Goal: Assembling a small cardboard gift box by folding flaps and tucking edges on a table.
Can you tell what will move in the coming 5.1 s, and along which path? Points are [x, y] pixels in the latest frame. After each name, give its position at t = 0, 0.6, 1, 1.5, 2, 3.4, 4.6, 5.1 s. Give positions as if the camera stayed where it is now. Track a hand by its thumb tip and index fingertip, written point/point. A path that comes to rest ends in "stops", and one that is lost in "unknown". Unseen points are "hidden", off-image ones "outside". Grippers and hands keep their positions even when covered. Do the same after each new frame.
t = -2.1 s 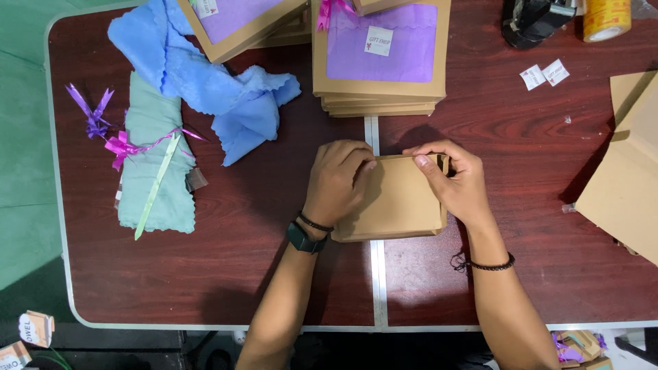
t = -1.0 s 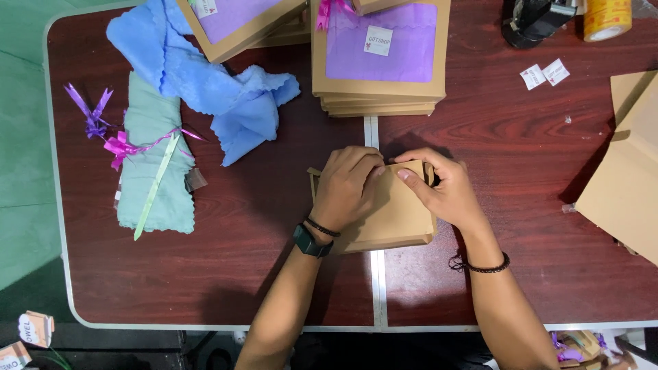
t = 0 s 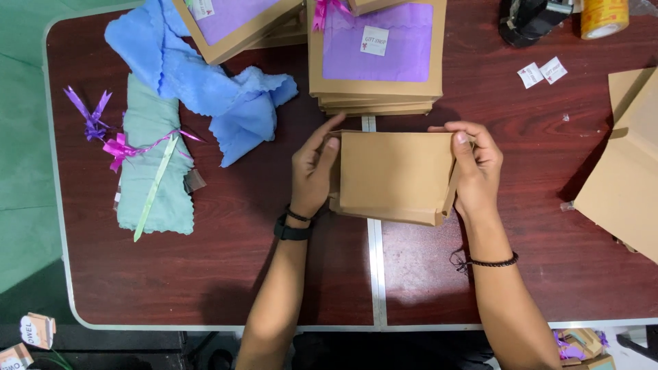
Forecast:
brown cardboard box tray: [394, 175] [393, 172] [386, 172] [383, 176] [385, 177] [383, 174] [386, 156] [388, 142]
left hand: [331, 137]/[339, 114] [317, 141]/[335, 143] [306, 139]/[329, 153] [298, 141]/[321, 160] [316, 133]/[345, 157] [311, 127]/[341, 156] [316, 132]/[340, 160] [319, 136]/[324, 169]
right hand: [460, 131]/[449, 123] [469, 129]/[450, 111] [475, 130]/[432, 127] [466, 153]/[439, 174] [463, 148]/[437, 176] [465, 148]/[442, 175] [463, 147]/[446, 175] [467, 146]/[443, 170]

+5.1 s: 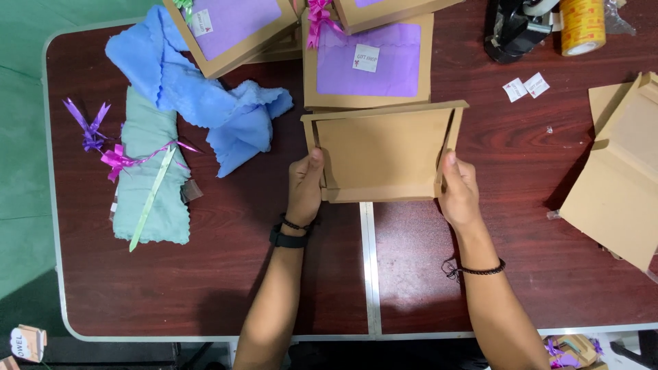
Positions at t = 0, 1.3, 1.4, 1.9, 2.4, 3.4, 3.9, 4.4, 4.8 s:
brown cardboard box tray: [381, 154] [398, 122] [395, 123] [392, 124] [390, 129] [387, 128] stops
left hand: [314, 149]/[319, 181] [321, 145]/[328, 183] [322, 148]/[329, 184] [339, 158]/[349, 166] [351, 166]/[362, 180] [354, 173]/[359, 167] [342, 179]/[351, 161] [337, 173]/[347, 161] [337, 163]/[343, 160]
right hand: [457, 158]/[435, 180] [469, 150]/[433, 156] [467, 151]/[429, 159] [444, 158]/[414, 170] [432, 162]/[405, 180] [432, 170]/[411, 177] [444, 164]/[440, 132] [440, 158]/[434, 150] [416, 179]/[416, 157]

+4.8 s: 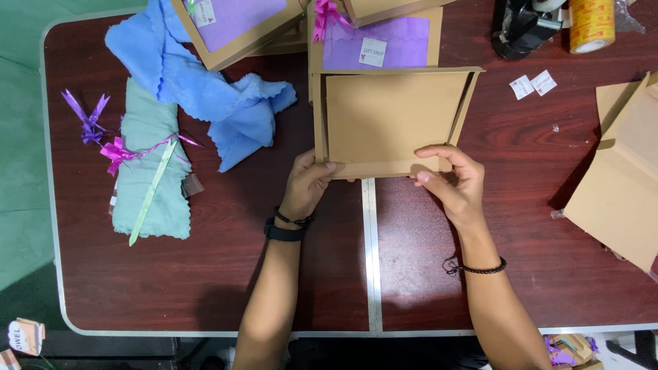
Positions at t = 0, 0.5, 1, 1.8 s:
left hand: [342, 158]/[348, 155] [335, 165]/[344, 151] [362, 173]/[360, 156] [362, 167]/[357, 155]
right hand: [421, 175]/[421, 153] [412, 171]/[419, 154] [418, 161]/[425, 147] [423, 166]/[432, 158]

